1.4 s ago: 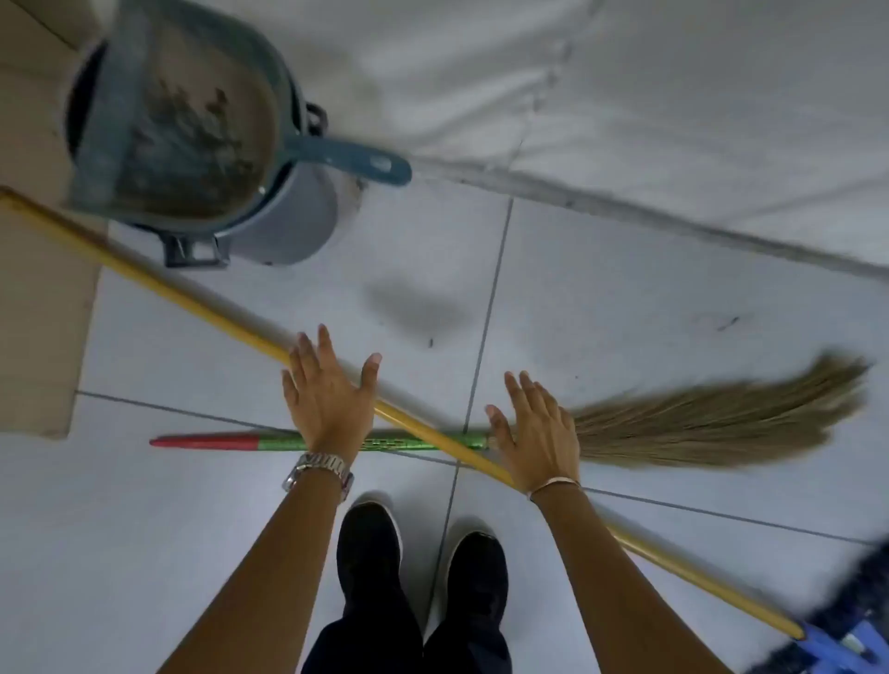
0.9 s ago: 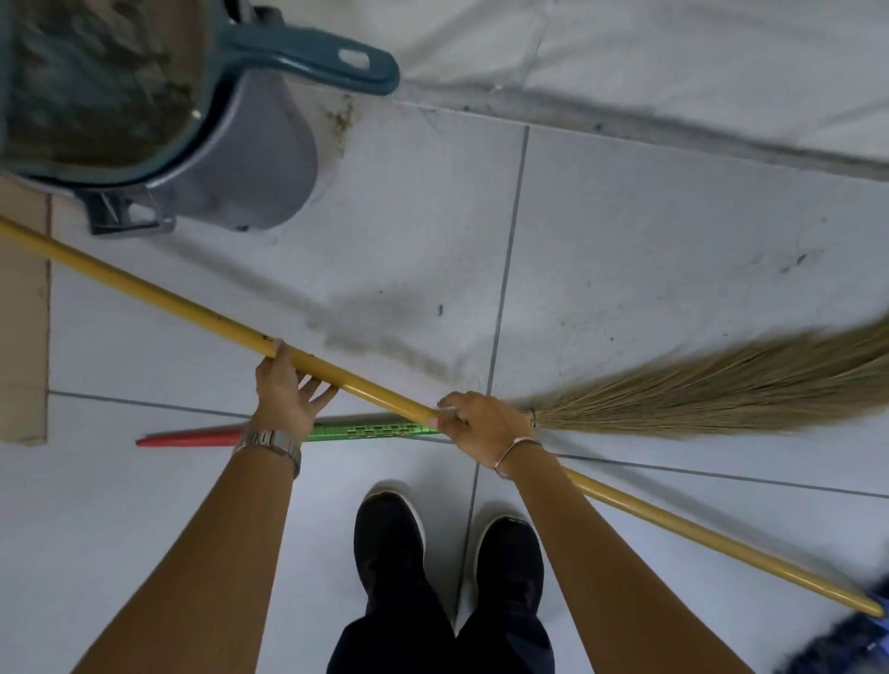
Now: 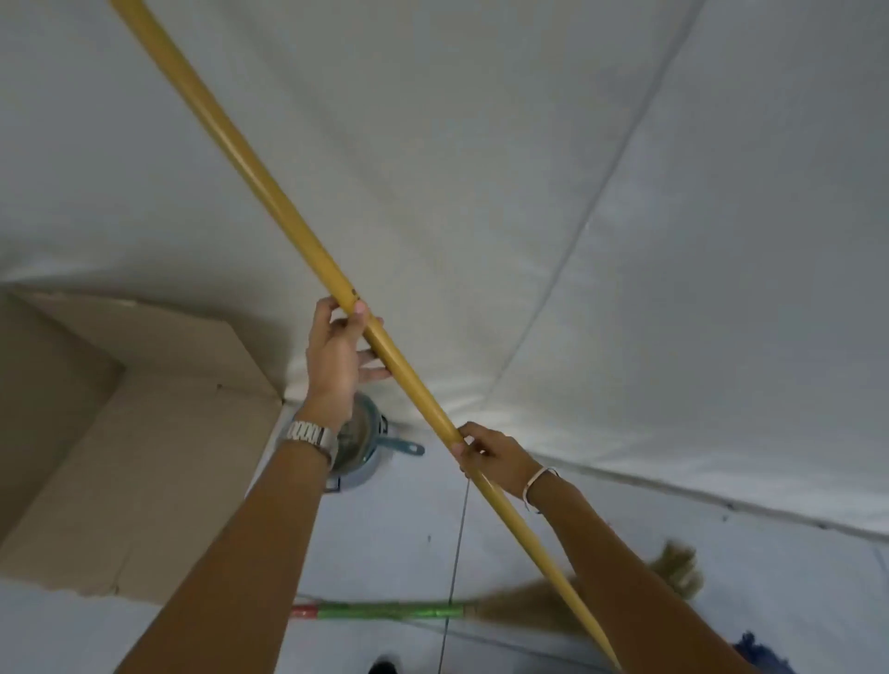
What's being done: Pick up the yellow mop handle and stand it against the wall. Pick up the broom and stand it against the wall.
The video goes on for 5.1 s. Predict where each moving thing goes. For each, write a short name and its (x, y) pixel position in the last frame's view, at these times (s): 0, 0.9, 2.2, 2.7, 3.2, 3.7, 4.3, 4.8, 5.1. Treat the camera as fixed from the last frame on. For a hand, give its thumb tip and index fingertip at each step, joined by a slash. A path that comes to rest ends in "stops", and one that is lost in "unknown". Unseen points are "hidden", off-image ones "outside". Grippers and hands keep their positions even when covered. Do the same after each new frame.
yellow-handled mop with blue head: (410, 382) hidden outside outside outside outside stops
right hand: (451, 445)/(452, 452) outside outside outside outside outside outside (362, 444)/(404, 428) (393, 537)/(423, 521)

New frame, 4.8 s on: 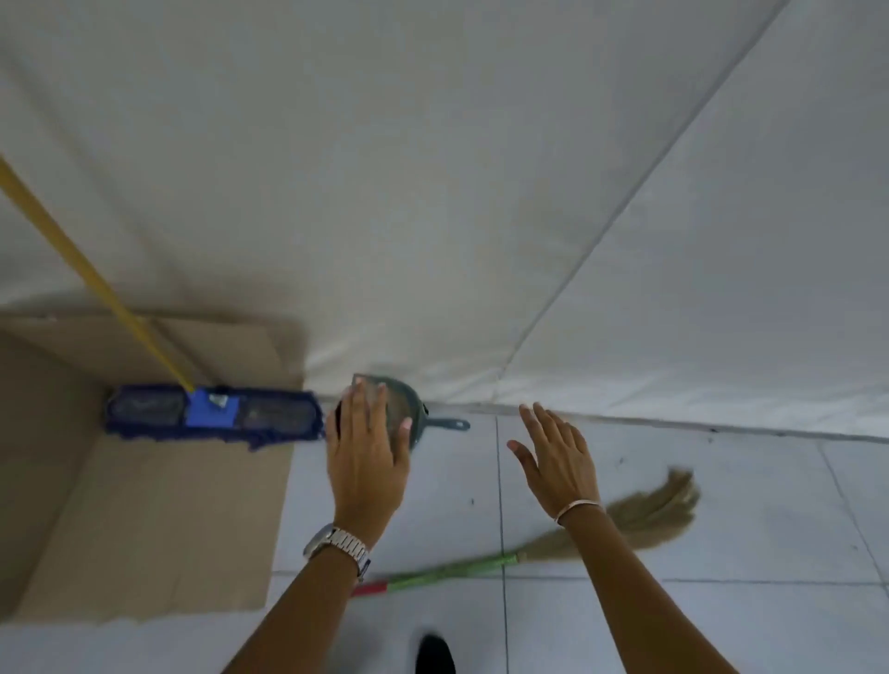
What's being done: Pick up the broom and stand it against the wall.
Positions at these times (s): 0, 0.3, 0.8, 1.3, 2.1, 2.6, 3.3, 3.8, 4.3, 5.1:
grass broom with red and green handle: (539, 550) (539, 550) (526, 555) (516, 536) (465, 520) outside hidden outside outside outside
left hand: (404, 419)/(380, 388) (409, 508)/(382, 500) (376, 575)/(368, 590) (362, 531)/(357, 535) (301, 283)/(286, 273) unknown
right hand: (513, 433)/(525, 411) (493, 508)/(503, 489) (445, 570)/(448, 561) (437, 540)/(442, 533) (411, 435)/(412, 433) (59, 463)/(51, 432) outside outside outside outside

